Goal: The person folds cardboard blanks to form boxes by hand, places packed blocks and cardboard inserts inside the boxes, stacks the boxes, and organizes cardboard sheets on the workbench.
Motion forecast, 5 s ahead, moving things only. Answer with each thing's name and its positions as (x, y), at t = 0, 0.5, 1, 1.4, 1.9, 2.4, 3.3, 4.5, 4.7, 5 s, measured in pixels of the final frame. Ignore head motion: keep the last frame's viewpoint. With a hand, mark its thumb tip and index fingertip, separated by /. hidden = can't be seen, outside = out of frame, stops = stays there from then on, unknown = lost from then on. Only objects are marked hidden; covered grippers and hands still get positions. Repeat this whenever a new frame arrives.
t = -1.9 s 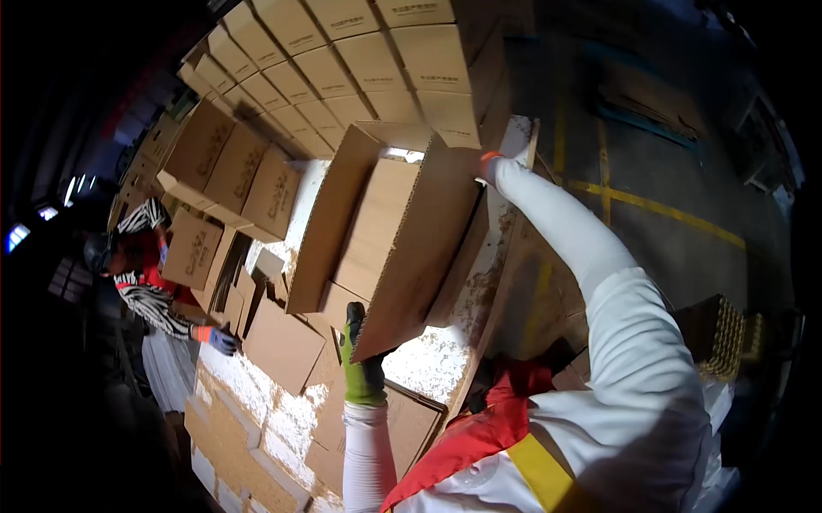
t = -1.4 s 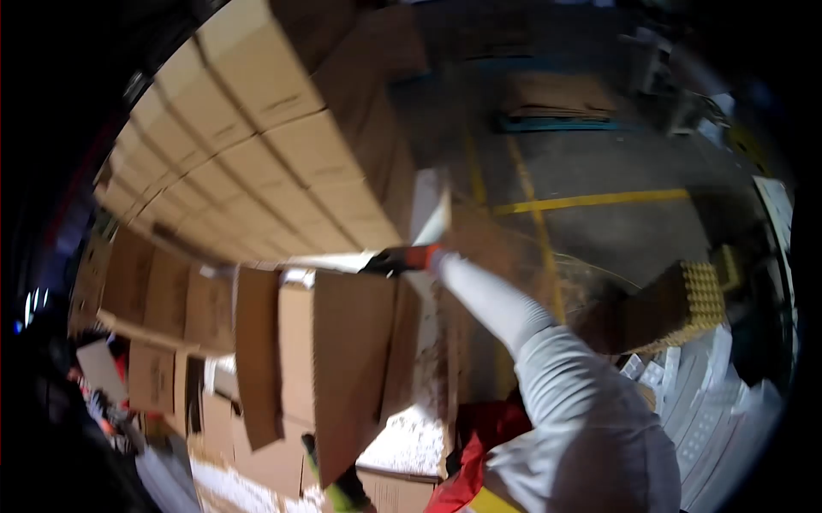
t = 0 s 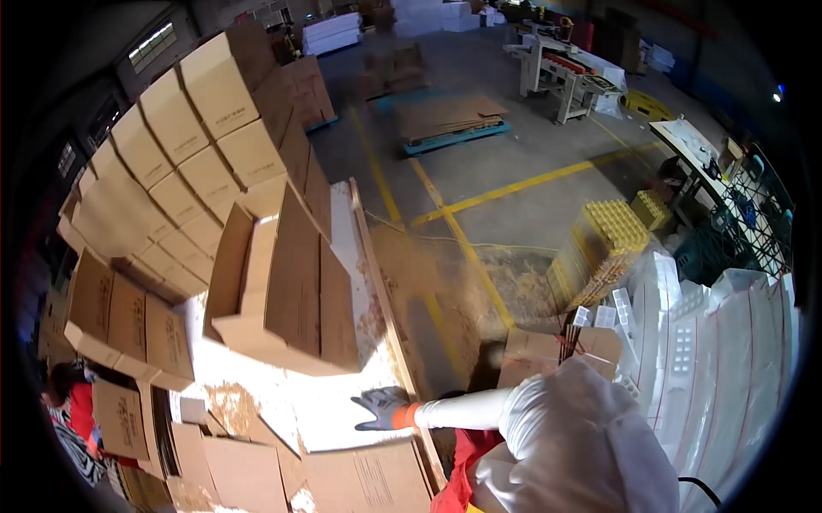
brown cardboard box: (369, 480) outside outside outside hidden outside hidden hidden hidden hidden
left hand: (371, 462)/(346, 460) outside unknown
right hand: (360, 428)/(356, 395) (380, 490)/(374, 463) outside outside outside outside outside outside outside outside

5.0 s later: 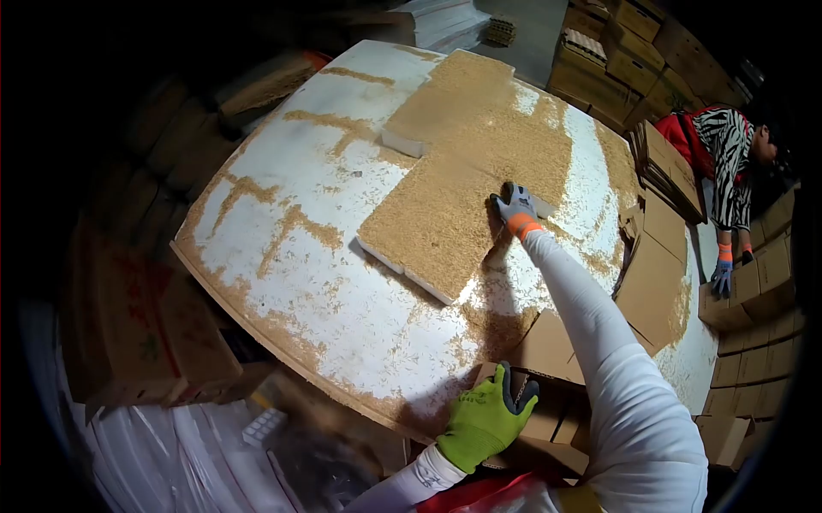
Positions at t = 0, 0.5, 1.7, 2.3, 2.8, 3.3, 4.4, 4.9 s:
brown cardboard box: (539, 413) (538, 415) (604, 483) (604, 483) (580, 427) (550, 416) stops
white foam tray packed with husks: (452, 244) (425, 331) (614, 377) (571, 414) (578, 425) (578, 425) hidden hidden
white foam tray packed with husks: (405, 215) (405, 215) (405, 215) (405, 215) (405, 215) (412, 214) (577, 417) (566, 415)
left hand: (529, 391)/(503, 367) (532, 393)/(500, 370) (523, 396)/(520, 372) (547, 420)/(521, 374) (525, 402)/(517, 363) (389, 247)/(346, 246) (550, 454)/(541, 390) (542, 447)/(555, 408)
right hand: (487, 200)/(512, 185) (455, 298)/(458, 255) (702, 406)/(702, 382) (635, 439)/(652, 434) (592, 359)/(608, 346) (456, 170)/(465, 177) (646, 442)/(664, 429) (679, 364)/(688, 352)

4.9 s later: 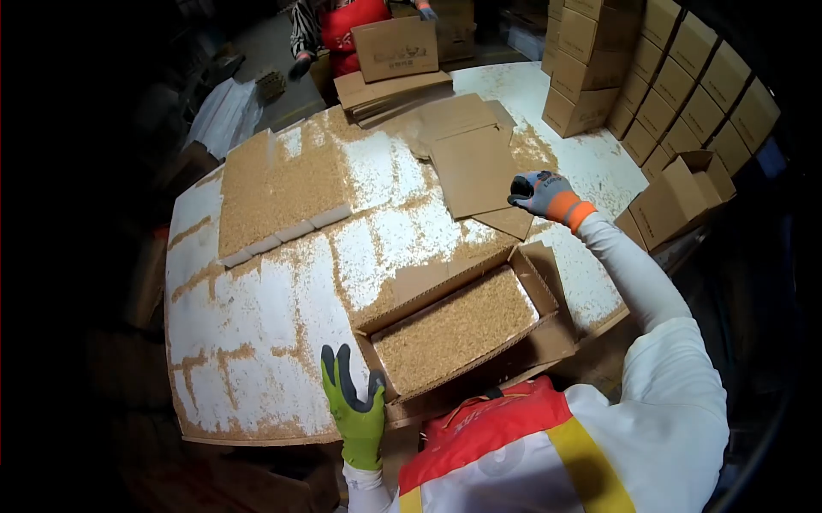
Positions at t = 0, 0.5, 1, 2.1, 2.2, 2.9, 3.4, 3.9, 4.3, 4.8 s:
brown cardboard box: (456, 327) (456, 327) (456, 327) (456, 327) (456, 327) (476, 352) (465, 345) (442, 348) (678, 153) (703, 144)
flat cardboard insert: (475, 171) (478, 166) (444, 255) (456, 353) (457, 352) (467, 361) (467, 361) (445, 353) (697, 154) (710, 133)
left hand: (378, 379)/(347, 351) (388, 359)/(355, 336) (376, 297)/(368, 266) (407, 393)/(405, 384) (411, 396)/(407, 385) (418, 391)/(433, 381) (407, 366)/(396, 340) (389, 359)/(386, 348) (669, 181)/(660, 178) (727, 187)/(711, 169)
right hand: (508, 211)/(516, 191) (475, 206)/(472, 191) (488, 235)/(473, 196) (514, 331)/(513, 326) (512, 335)/(513, 331) (528, 372)/(517, 366) (489, 373)/(466, 347) (530, 320)/(523, 312) (733, 166)/(735, 152) (737, 174)/(733, 169)

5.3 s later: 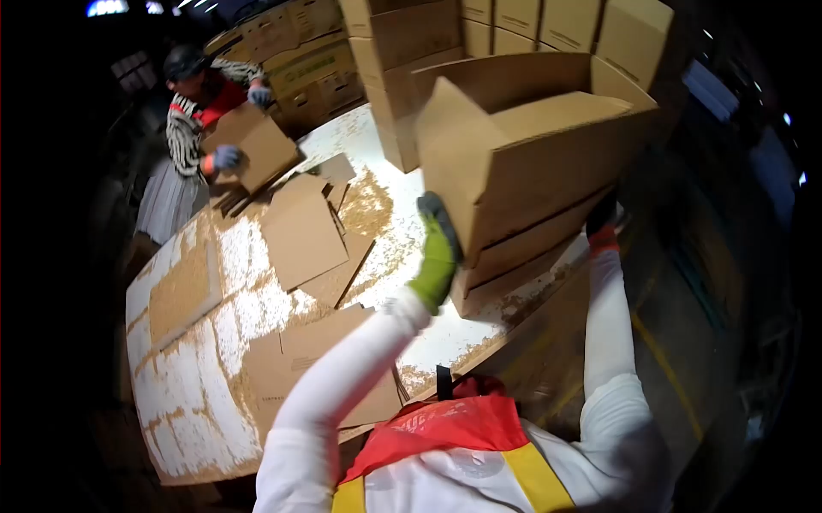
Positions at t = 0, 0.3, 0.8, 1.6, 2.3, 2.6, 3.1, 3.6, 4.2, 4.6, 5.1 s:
brown cardboard box: (533, 147) (518, 164) stops
brown cardboard box: (321, 372) (321, 372) (288, 382) (198, 359) (203, 399) (209, 397) (215, 407) (201, 387) (221, 406) (216, 400) (225, 401)
white foam tray packed with husks: (203, 278) (203, 278) (203, 278) (203, 278) (203, 278) (203, 278) (203, 278) (203, 278) (203, 278) (201, 277) (182, 289)
left hand: (452, 203)/(427, 182) (403, 266)/(394, 254) (273, 434)/(249, 429) (208, 379)/(189, 360) (209, 421)/(203, 408) (201, 411)/(196, 397) (195, 410)/(170, 395) (191, 420)/(166, 406) (200, 426)/(190, 417) (208, 430)/(207, 428) (201, 424)/(197, 416)
right hand: (618, 185)/(609, 174) (614, 209)/(608, 196) (353, 379)/(375, 358) (201, 327)/(208, 311) (186, 363)/(171, 338) (245, 401)/(235, 363) (200, 355)/(194, 326) (221, 342)/(258, 365) (272, 348)/(259, 333) (199, 284)/(219, 275) (186, 291)/(195, 276)

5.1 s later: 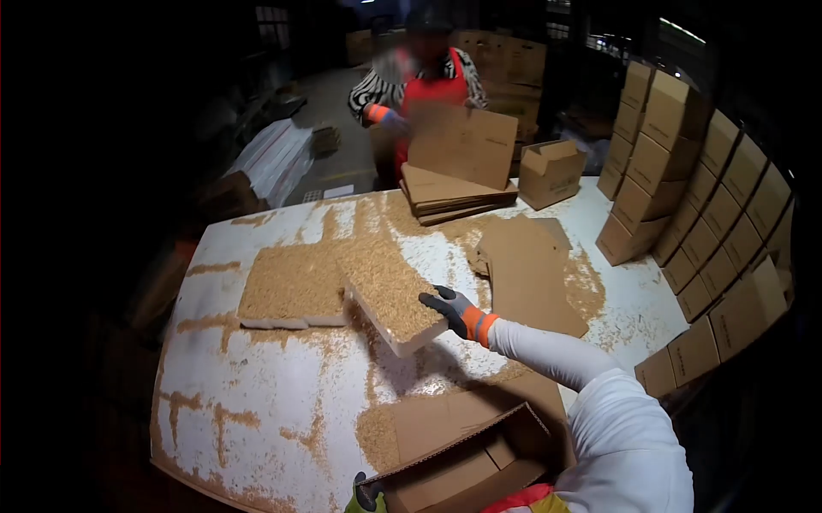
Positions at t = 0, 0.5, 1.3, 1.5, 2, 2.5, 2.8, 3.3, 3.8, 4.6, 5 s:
brown cardboard box: (462, 472) (492, 463) (483, 466) (480, 472) (450, 472) (413, 449) (475, 477) (479, 473) stops
white foam tray packed with husks: (389, 292) (539, 484) (476, 477) (476, 477) (476, 477) (476, 477) (476, 477) (476, 477) hidden hidden hidden
white foam tray packed with husks: (327, 282) (327, 282) (327, 282) (327, 282) (327, 282) (321, 290) (374, 327) (538, 476) (478, 474) stops
flat cardboard insert: (529, 276) (529, 276) (529, 276) (529, 276) (529, 276) (529, 276) (529, 276) (529, 276) (529, 276) (528, 293) (532, 269)
left hand: (377, 494)/(363, 478) (382, 470)/(378, 459) (394, 477)/(391, 463) (398, 478)/(393, 465) (399, 478)/(379, 460) (395, 473)/(374, 456) (398, 479)/(382, 461) (395, 474)/(388, 460) (391, 481)/(389, 467) (535, 474)/(546, 456) (497, 493)/(508, 467)
right hand: (424, 305)/(427, 287) (598, 437)/(572, 411) (527, 454)/(521, 448) (519, 463)/(510, 458) (354, 311)/(378, 302) (316, 300)/(340, 292) (402, 328)/(401, 318) (602, 466)/(567, 438) (521, 450)/(516, 440) (532, 339)/(541, 300) (546, 316)/(545, 308)

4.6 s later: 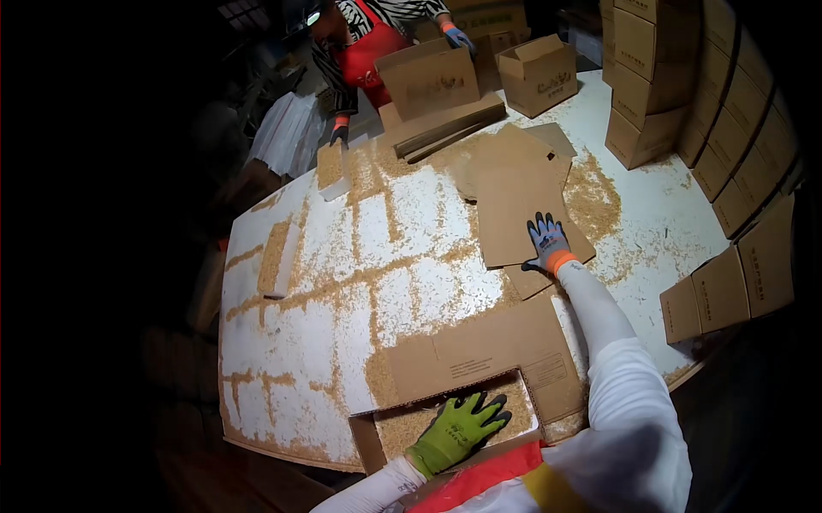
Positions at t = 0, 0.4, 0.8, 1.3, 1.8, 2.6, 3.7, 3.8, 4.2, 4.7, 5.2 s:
brown cardboard box: (447, 426) (447, 426) (447, 426) (447, 426) (447, 426) (447, 426) (430, 422) (428, 427) (688, 300) hidden hidden
flat cardboard insert: (520, 215) (511, 191) (390, 438) (371, 443) (400, 405) (436, 458) (434, 422) (423, 424) (630, 388) hidden hidden
left hand: (489, 434)/(503, 415) (432, 449)/(437, 426) (337, 441)/(329, 423) (349, 434)/(330, 411) (361, 431)/(328, 407) (410, 486)/(408, 483) (383, 435)/(386, 423) (393, 425)/(394, 411) (608, 474)/(615, 413) unknown
right hand: (526, 267)/(532, 223) (527, 243)/(527, 234) (450, 451)/(409, 448) (403, 464)/(391, 459) (406, 409)/(392, 404) (501, 457)/(488, 451) (549, 378)/(549, 363) (513, 399)/(517, 376) unknown

